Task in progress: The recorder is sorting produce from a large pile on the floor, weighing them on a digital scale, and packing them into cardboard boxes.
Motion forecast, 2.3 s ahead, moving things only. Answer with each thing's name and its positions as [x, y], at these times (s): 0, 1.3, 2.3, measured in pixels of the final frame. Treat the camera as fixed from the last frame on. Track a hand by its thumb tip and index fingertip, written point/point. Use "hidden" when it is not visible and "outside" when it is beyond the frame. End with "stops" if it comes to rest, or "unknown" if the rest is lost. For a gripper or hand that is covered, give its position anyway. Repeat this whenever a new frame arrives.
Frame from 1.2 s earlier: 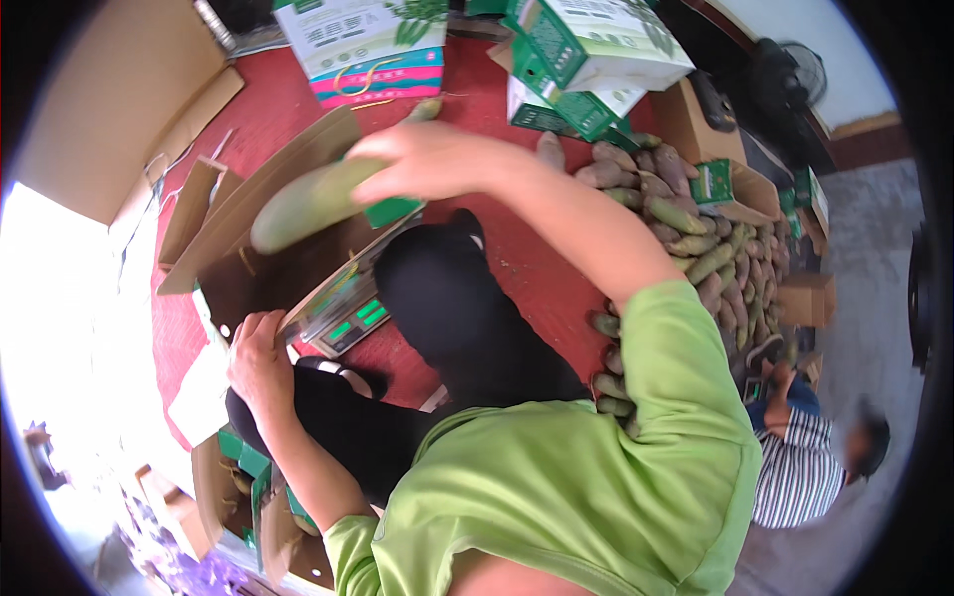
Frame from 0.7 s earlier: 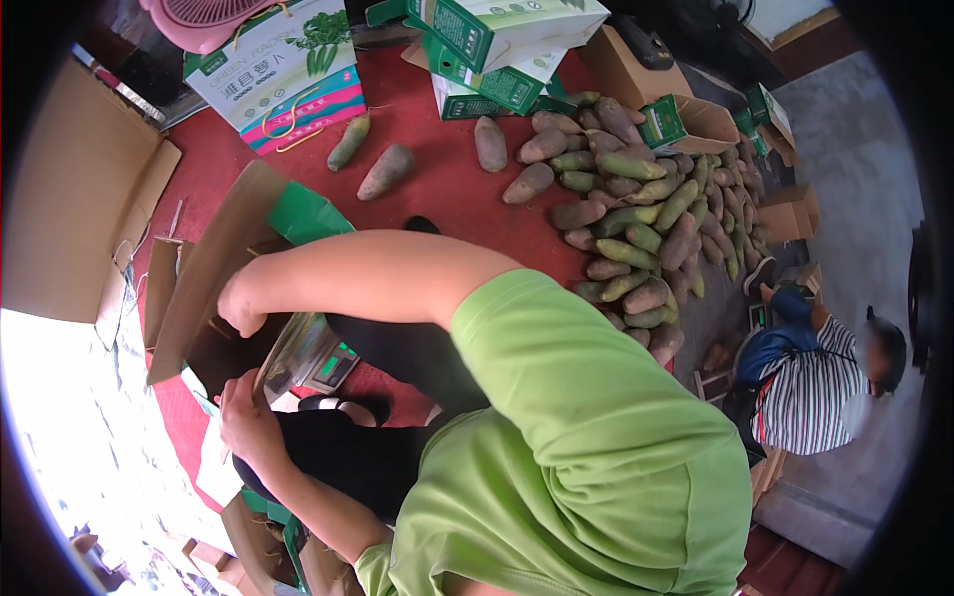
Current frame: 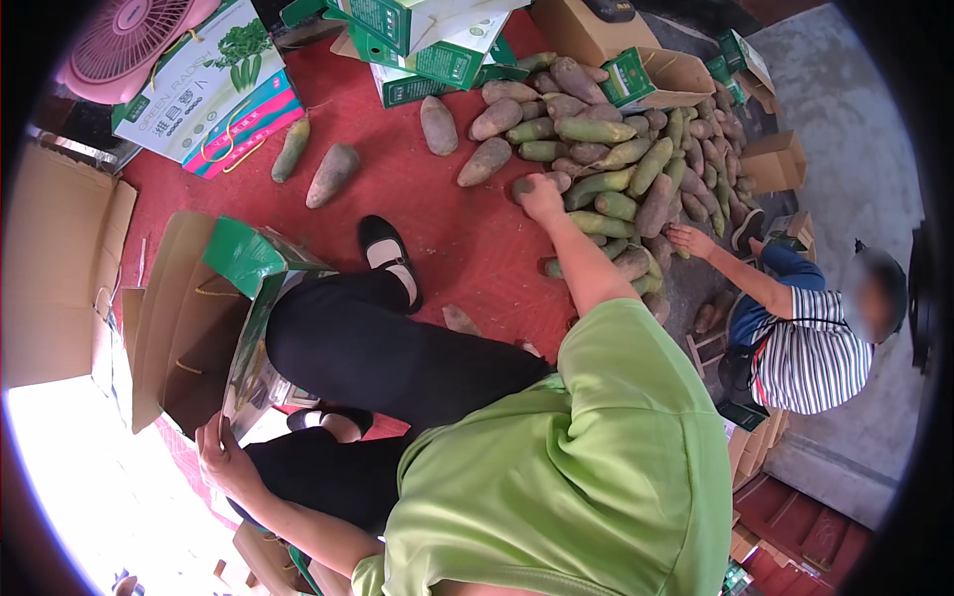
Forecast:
brownish radish: [538, 186] [484, 198] hidden
right hand: [523, 193]/[527, 177] [501, 196]/[509, 185] [224, 323]/[219, 318]

